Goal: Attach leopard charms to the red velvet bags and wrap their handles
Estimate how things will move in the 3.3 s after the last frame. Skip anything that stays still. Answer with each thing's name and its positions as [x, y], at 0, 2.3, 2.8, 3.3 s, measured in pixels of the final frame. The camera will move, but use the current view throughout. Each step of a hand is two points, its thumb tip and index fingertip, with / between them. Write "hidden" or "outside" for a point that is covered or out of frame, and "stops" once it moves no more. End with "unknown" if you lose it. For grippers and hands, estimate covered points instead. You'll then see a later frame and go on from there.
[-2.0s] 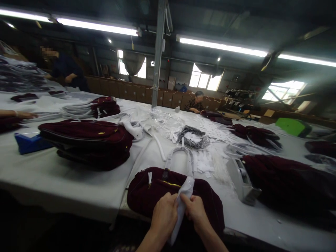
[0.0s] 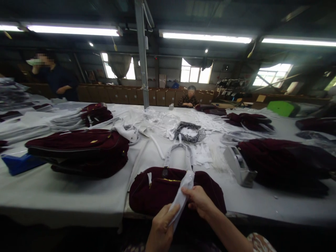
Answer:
piece of clear tape: hidden hidden [252, 179] [226, 192]
right hand: [182, 187]/[182, 192] [248, 165]/[249, 170] [253, 177]/[251, 181] [227, 192]/[226, 199]

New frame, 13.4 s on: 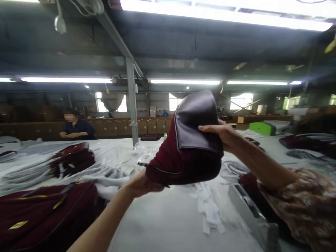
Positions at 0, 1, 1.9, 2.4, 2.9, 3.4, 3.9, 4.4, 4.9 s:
red velvet handbag with leopard charm: [186, 143] outside outside outside [177, 231] [176, 234] [176, 227] [178, 217] [179, 215]
left hand: [157, 165]/[164, 173] [134, 241]/[140, 245] [129, 229]/[125, 226] [166, 195]/[157, 186] [173, 179]/[173, 182] [173, 181]/[170, 178] [172, 181]/[172, 181] [179, 169]/[180, 172] [180, 175]/[182, 169]
right hand: [199, 130]/[198, 126] outside [217, 237]/[216, 230] [193, 230]/[190, 225] [185, 179]/[186, 168] [188, 179]/[189, 185] [190, 173]/[186, 168] [188, 173]/[185, 162] [184, 175]/[184, 176]

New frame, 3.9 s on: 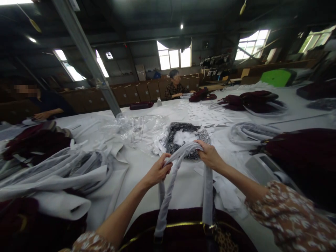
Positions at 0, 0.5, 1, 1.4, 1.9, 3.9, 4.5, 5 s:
red velvet handbag with leopard charm: [184, 235] [187, 241] outside outside [189, 247] [177, 162] stops
left hand: [172, 164]/[172, 163] [182, 157]/[184, 158] [186, 171]/[187, 154] [180, 155]/[176, 163] [179, 146]/[181, 166] [167, 153]/[159, 160] unknown
right hand: [198, 149]/[191, 143] [196, 155]/[191, 138] [192, 164]/[192, 164] [195, 158]/[188, 149] [196, 151]/[186, 145] [198, 188]/[197, 195] [212, 144]/[210, 144] [219, 135]/[217, 138]

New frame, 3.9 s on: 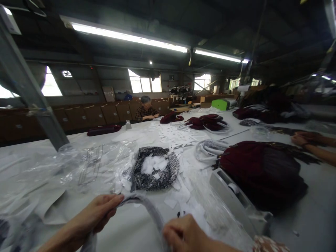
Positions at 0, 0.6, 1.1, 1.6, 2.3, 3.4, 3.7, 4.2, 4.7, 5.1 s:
red velvet handbag with leopard charm: [139, 203] [140, 200] [140, 198] [135, 202] outside outside outside outside outside outside
small white adhesive strip: hidden hidden [184, 150] [179, 176] [134, 243] [140, 212] [140, 203] [124, 214] [131, 212] [130, 213]
right hand: [164, 232]/[164, 242] [182, 166]/[180, 167] [186, 156]/[185, 159] [183, 181]/[186, 191] outside [129, 232]/[134, 228] [138, 218]/[138, 210] [120, 221]/[126, 230] [130, 207]/[133, 225] [126, 215]/[127, 220]

